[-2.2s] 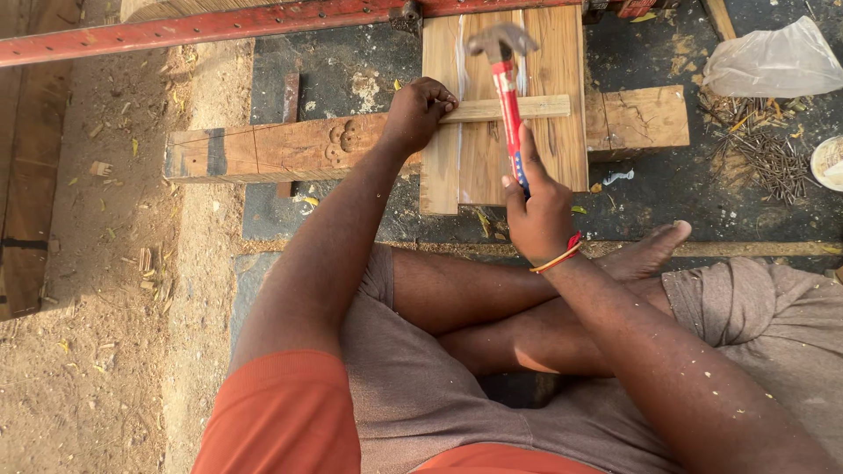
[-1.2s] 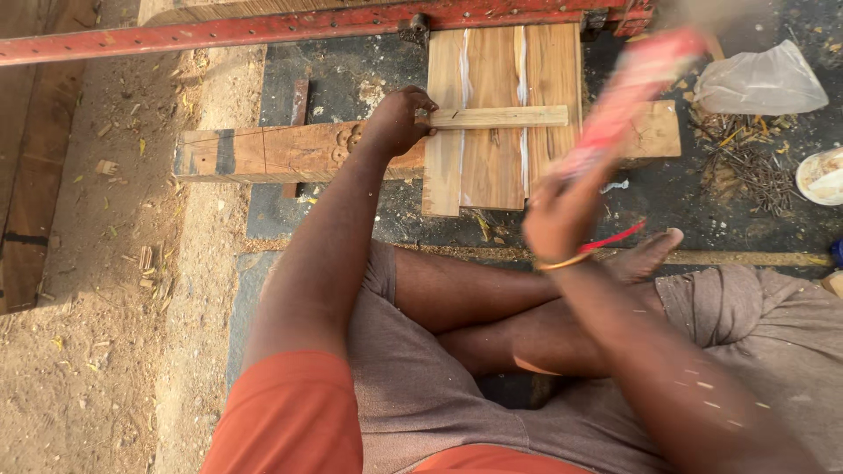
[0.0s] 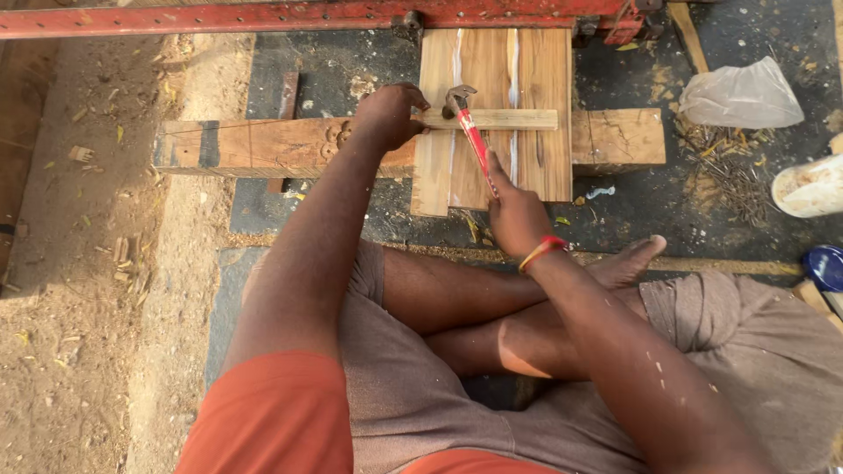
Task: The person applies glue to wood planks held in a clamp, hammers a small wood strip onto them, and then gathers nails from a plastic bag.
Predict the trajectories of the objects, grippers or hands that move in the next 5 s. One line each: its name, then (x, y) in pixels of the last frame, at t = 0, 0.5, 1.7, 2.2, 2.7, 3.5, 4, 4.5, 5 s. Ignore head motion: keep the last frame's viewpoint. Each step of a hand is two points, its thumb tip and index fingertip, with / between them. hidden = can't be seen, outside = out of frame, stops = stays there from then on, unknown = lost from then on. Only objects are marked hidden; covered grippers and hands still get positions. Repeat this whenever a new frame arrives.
claw hammer with red, white and blue handle: (474, 140) (478, 137) (508, 114) (573, 181) (570, 172) (610, 173) (572, 72) (527, 111) (541, 105)
small metal nail: hidden hidden hidden hidden (645, 139) (480, 127) (404, 140) (394, 127) (428, 102)
left hand: (427, 134)/(423, 112) (429, 134)/(427, 112) (425, 125)/(425, 106) (494, 174)/(506, 142) (628, 160)/(634, 156) (474, 127)/(484, 120) (396, 128)/(397, 122) (393, 128)/(388, 130) (427, 107)/(428, 95)
right hand: (503, 183)/(519, 129) (504, 194)/(495, 137) (522, 182)/(528, 117) (576, 282)/(611, 199) (601, 300)/(618, 200) (595, 272)/(626, 190) (546, 169)/(576, 95) (537, 191)/(547, 136) (543, 182)/(555, 134)

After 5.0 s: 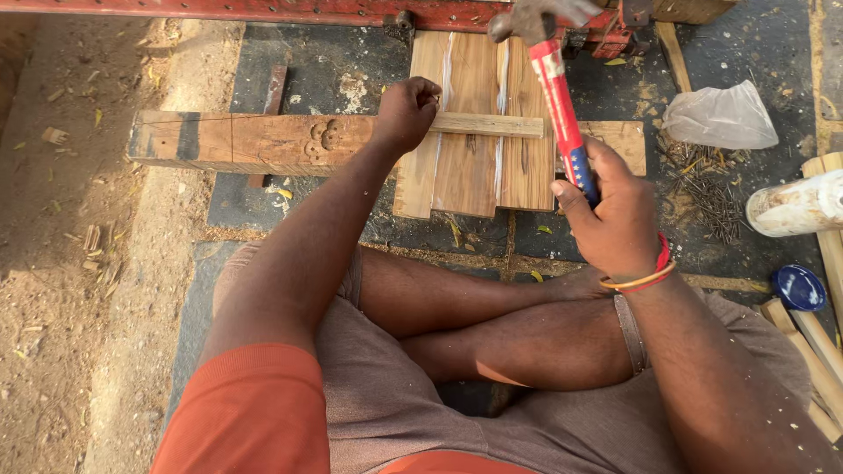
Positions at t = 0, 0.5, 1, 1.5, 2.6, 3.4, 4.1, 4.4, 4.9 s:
claw hammer with red, white and blue handle: (561, 108) (510, 72) (462, 77) (462, 109) (480, 112) (508, 85) (609, 53) (505, 126) (545, 127)
left hand: (434, 103)/(436, 92) (442, 110)/(441, 107) (440, 108)/(439, 104) (441, 107)/(440, 104) (448, 158)/(413, 78) (449, 155)/(415, 78) (451, 154)/(417, 77) (446, 156)/(410, 78) (348, 165)/(365, 101)
right hand: (554, 184)/(571, 138) (540, 144)/(547, 73) (509, 139)/(494, 81) (514, 153)/(489, 105) (529, 142)/(526, 128) (542, 151)/(553, 95) (569, 132)/(619, 76) (528, 174)/(539, 128) (531, 185)/(547, 184)

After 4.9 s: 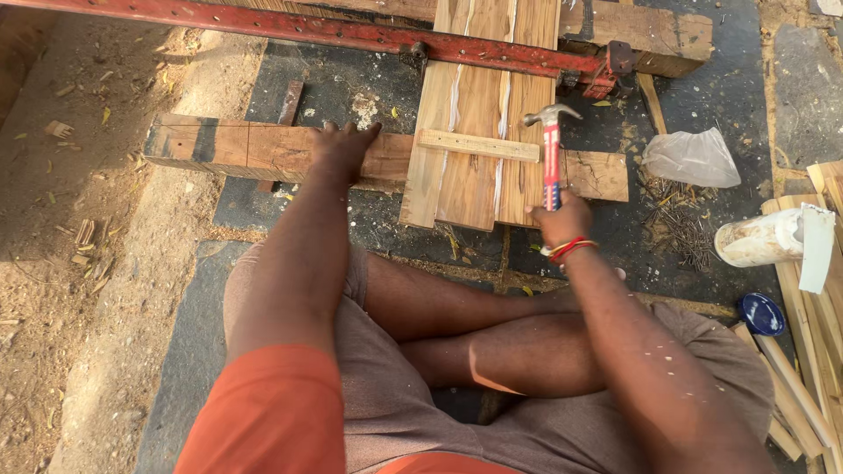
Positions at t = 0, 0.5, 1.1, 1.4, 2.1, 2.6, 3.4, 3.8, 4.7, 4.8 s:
claw hammer with red, white and blue handle: (551, 155) (551, 153) (622, 134) (605, 131) (579, 147) (506, 184) stops
left hand: (360, 177)/(381, 119) (350, 164)/(383, 118) (348, 177)/(375, 113) (357, 173)/(370, 121) (356, 173)/(367, 108) (583, 233)/(568, 238) (609, 250)/(571, 266) (617, 247)/(579, 265) stops
right hand: (532, 209)/(548, 209) (522, 204)/(537, 204) (607, 189)/(619, 173) (590, 189)/(603, 174) (576, 200)/(582, 179) (584, 188)/(580, 154) (678, 246)/(683, 229) (664, 234)/(650, 222) (648, 217)/(646, 215) (660, 209)/(661, 206)

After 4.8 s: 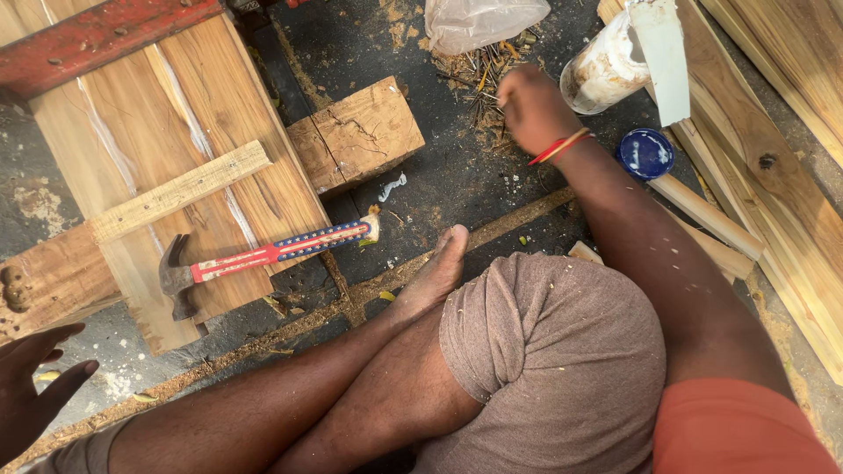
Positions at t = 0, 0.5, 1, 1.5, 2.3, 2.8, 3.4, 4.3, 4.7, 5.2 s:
small bunch of metal nails: hidden hidden hidden hidden (536, 103) (520, 121) (515, 134) (508, 132) (505, 135) (500, 138)
right hand: (509, 101)/(507, 97) (511, 160)/(493, 124) (505, 123)/(505, 122) (508, 125)/(506, 122) (536, 97)/(522, 91) (511, 129)/(507, 122) (515, 135)/(511, 132) (505, 135)/(503, 133) (489, 133)/(482, 130) (500, 140)/(497, 139)

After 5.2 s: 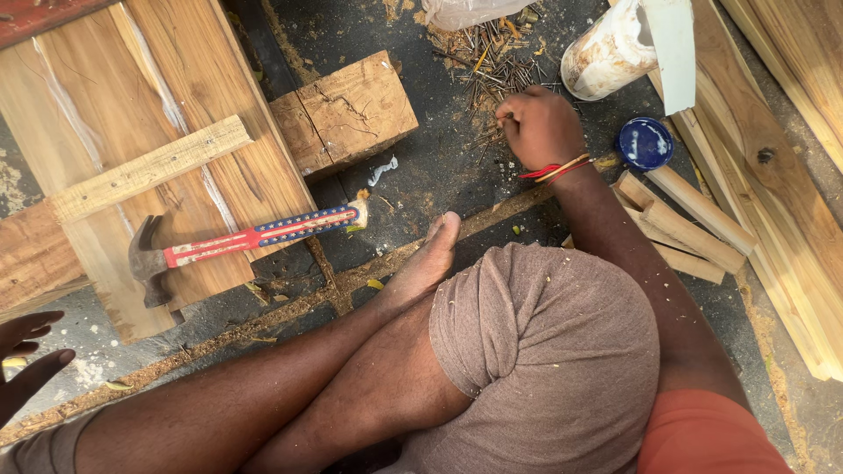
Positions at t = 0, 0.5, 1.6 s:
small bunch of metal nails: (504, 120) hidden (512, 79)
right hand: (504, 122)/(501, 121) (504, 147)/(490, 121) (515, 78)/(513, 80)

